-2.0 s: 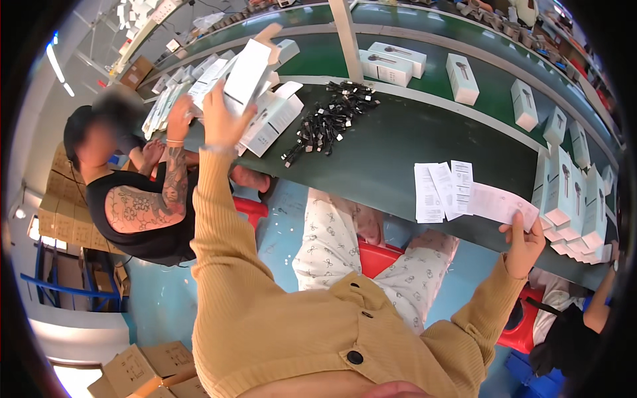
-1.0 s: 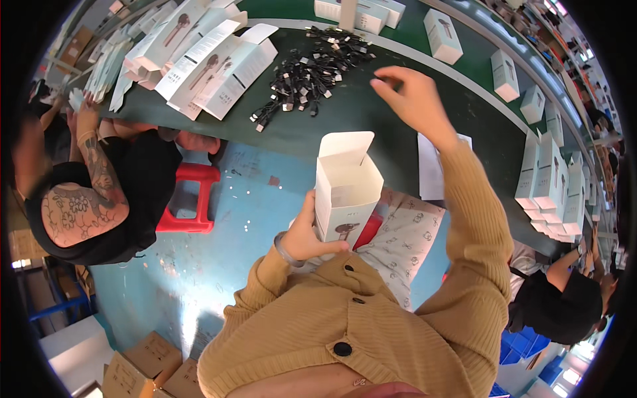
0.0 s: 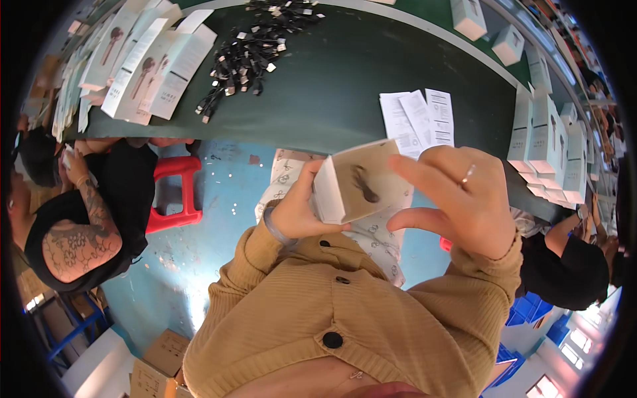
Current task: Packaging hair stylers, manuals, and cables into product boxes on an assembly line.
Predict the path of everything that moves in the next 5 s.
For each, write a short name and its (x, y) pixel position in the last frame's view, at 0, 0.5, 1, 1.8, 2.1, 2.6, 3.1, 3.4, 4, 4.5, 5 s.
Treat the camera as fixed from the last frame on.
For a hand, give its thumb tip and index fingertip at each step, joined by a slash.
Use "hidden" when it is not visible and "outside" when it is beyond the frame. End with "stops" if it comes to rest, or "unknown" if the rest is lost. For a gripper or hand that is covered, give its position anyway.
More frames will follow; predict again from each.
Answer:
white hair styler box: (356, 184) (474, 133) (513, 133) stops
white hair styler box: (134, 68) (134, 68) (134, 68) (148, 48) (375, 155) (343, 173) (312, 167) (287, 164) (369, 222) (389, 226) (339, 243)
white paper manual: (440, 117) (440, 117) (440, 117) (484, 117) (499, 168) (382, 160) hidden hidden hidden hidden hidden
coiled black USB cable: hidden hidden hidden hidden hidden hidden (327, 22) (347, 17) (489, 243) hidden hidden
left hand: (347, 231)/(334, 161) (400, 225)/(383, 133) (211, 79)/(186, 59) (163, 85)/(119, 63) (356, 218)/(338, 142) (340, 226)/(323, 163) (315, 216)/(296, 152) (305, 223)/(301, 164) (384, 249)/(393, 209) (383, 254)/(377, 204) (337, 233)/(337, 201)
right hand: (400, 216)/(407, 177) (470, 155)/(500, 141) (449, 122)/(452, 94) (486, 116)/(488, 104) (493, 154)/(504, 157) (372, 177)/(376, 140) (325, 30)/(327, 19) (364, 25)/(369, 17) (492, 268)/(510, 228) (405, 248)/(402, 224) (450, 158)/(454, 134)

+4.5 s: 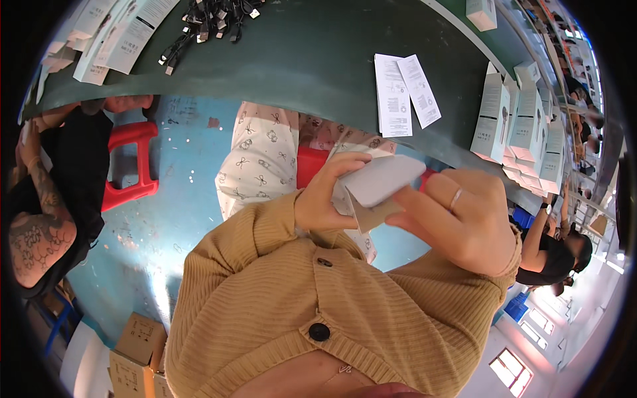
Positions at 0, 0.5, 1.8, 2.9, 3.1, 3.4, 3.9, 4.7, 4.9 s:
white hair styler box: (376, 191) (335, 206) (489, 104) (496, 112) stops
white hair styler box: hidden hidden hidden hidden outside (330, 100) (309, 118) (278, 127) (312, 138)
white paper manual: (420, 91) (420, 91) (420, 91) (424, 88) (428, 92) (498, 113) hidden hidden hidden
coiled black USB cable: hidden hidden hidden hidden hidden hidden hidden (365, 42) (337, 141)
left hand: (366, 221)/(365, 166) (326, 195)/(332, 157) (201, 81)/(168, 43) unknown
right hand: (407, 215)/(409, 187) (449, 126)/(454, 104) (482, 107)/(499, 102) (438, 67)/(439, 76) (446, 69)/(443, 57) (532, 119)/(526, 103) (377, 55)/(378, 28) (384, 44)/(385, 20) (388, 144)/(370, 116)

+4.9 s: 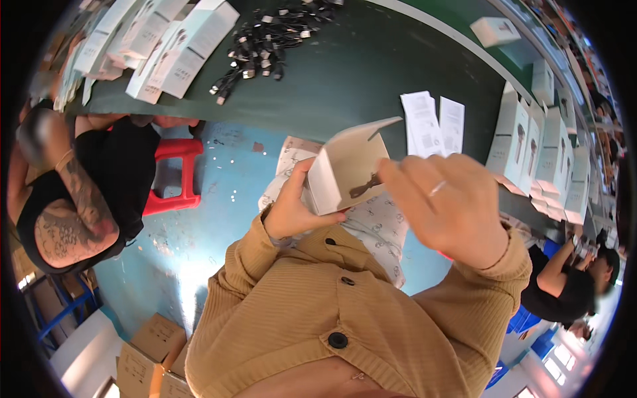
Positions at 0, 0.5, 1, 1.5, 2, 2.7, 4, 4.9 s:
white hair styler box: (348, 174) (471, 154) (509, 119) (498, 127) stops
white hair styler box: hidden outside outside (116, 13) outside (366, 158) (358, 187) (337, 188)
white paper manual: (452, 125) (452, 125) (452, 125) (448, 136) (495, 119) (420, 152) hidden hidden
coiled black USB cable: hidden hidden hidden hidden hidden hidden (349, 192) (336, 171)
left hand: (342, 218)/(323, 159) (415, 186)/(425, 136) (293, 152)/(280, 104) (131, 30)/(96, 22) (131, 20)/(105, 3) (346, 225)/(338, 147) (349, 222)/(338, 162) (345, 214)/(334, 154)
right hand: (410, 188)/(393, 165) (425, 217)/(471, 164) (477, 139)/(495, 113) (452, 127)/(453, 114) (513, 122)/(511, 112) (431, 157)/(427, 127) (394, 213)/(392, 177) (345, 199)/(342, 188)

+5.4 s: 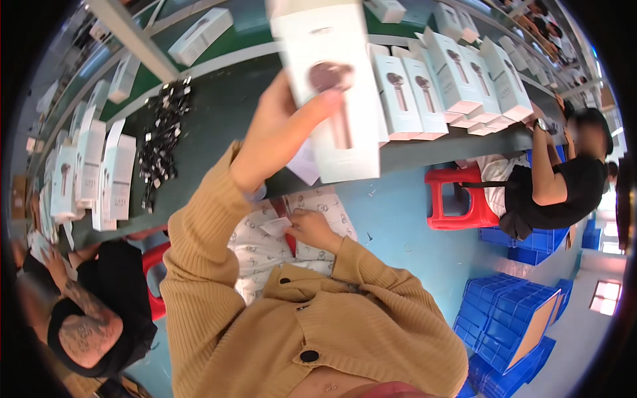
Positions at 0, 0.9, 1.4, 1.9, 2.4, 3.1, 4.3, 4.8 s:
white hair styler box: (346, 95) (364, 92) (394, 93) (424, 89) stops
white hair styler box: (331, 90) (423, 77) (423, 77) hidden hidden hidden hidden hidden
white hair styler box: (117, 177) (117, 177) (117, 177) (117, 177) (122, 162) (199, 190) (217, 207) (212, 205)
white paper manual: (276, 227) (274, 220) (295, 216) (321, 212) (298, 128) (327, 107) (227, 214) (224, 216)
left hand: (335, 94)/(332, 72) (380, 146)/(372, 77) (413, 138)/(406, 85) (443, 135)/(418, 65) (132, 173)/(107, 163) (198, 235)/(190, 201) (242, 251)/(218, 205) (243, 247)/(218, 207)
right hand: (287, 230)/(289, 222) (283, 225)/(288, 219) (278, 223)/(285, 219) (313, 240)/(310, 232) (297, 121)/(307, 117) (327, 104)/(328, 106) (193, 93)/(189, 81) (195, 84)/(198, 77)

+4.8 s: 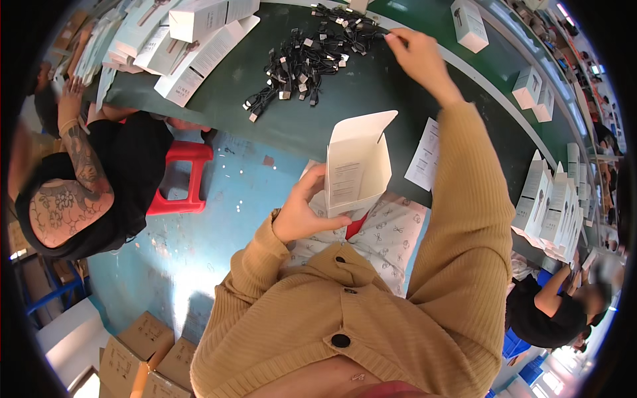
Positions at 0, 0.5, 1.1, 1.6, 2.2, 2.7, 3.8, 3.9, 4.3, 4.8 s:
white hair styler box: (356, 171) (402, 220) (505, 195) (528, 187) (528, 187) (528, 187) (528, 187) (528, 187) hidden hidden
white hair styler box: (211, 15) (211, 15) (211, 15) (211, 15) (219, 6) (327, 101) (349, 173) (346, 172) (341, 168) (367, 189)
white paper manual: (448, 151) (448, 151) (448, 151) (448, 151) (450, 160) (508, 179) (345, 178) (338, 179) hidden hidden
coiled black USB cable: (376, 35) (418, 228) hidden hidden hidden hidden hidden hidden hidden hidden
coiled black USB cable: hidden hidden hidden hidden hidden hidden hidden hidden (414, 45) (431, 219)
left hand: (348, 225)/(342, 169) (373, 246)/(379, 187) (438, 245)/(437, 172) (271, 103)/(250, 64) (210, 17)/outside (264, 158)/(298, 115) (333, 240)/(337, 180) (330, 236)/(331, 178) (338, 224)/(325, 170) (363, 231)/(338, 177)
right hand: (390, 38)/(392, 33) (444, 260)/(455, 228) (471, 225)/(500, 209) (503, 189)/(516, 182) (455, 143)/(462, 136) (525, 173)/(522, 165) (404, 68)/(401, 56) (391, 42)/(389, 26) (412, 46)/(413, 41) (434, 236)/(441, 204)

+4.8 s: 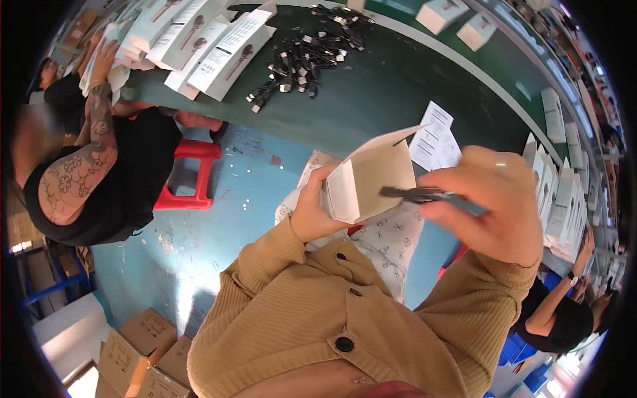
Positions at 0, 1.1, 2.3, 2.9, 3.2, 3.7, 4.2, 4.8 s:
white hair styler box: (368, 181) (556, 203) hidden hidden hidden hidden hidden hidden
white hair styler box: (232, 55) (232, 55) (337, 108) (360, 167) (341, 174) (346, 167) (406, 174) (553, 191)
white paper manual: (431, 134) (431, 134) (503, 135) hidden hidden hidden hidden hidden
coiled black USB cable: hidden hidden hidden hidden (364, 41) (416, 84) hidden hidden
left hand: (363, 222)/(338, 167) (299, 132)/(289, 88) (328, 174)/(294, 106) (350, 227)/(333, 164) (338, 225)/(318, 162) (345, 220)/(327, 156) (409, 236)/(404, 169) (295, 109)/(273, 66)
right hand: (427, 214)/(433, 179) (558, 190)/(571, 185) (520, 145)/(518, 135) (404, 128)/(407, 111) (362, 50)/(368, 40) (441, 89)/(437, 80) (408, 248)/(444, 206) (542, 188)/(560, 181)

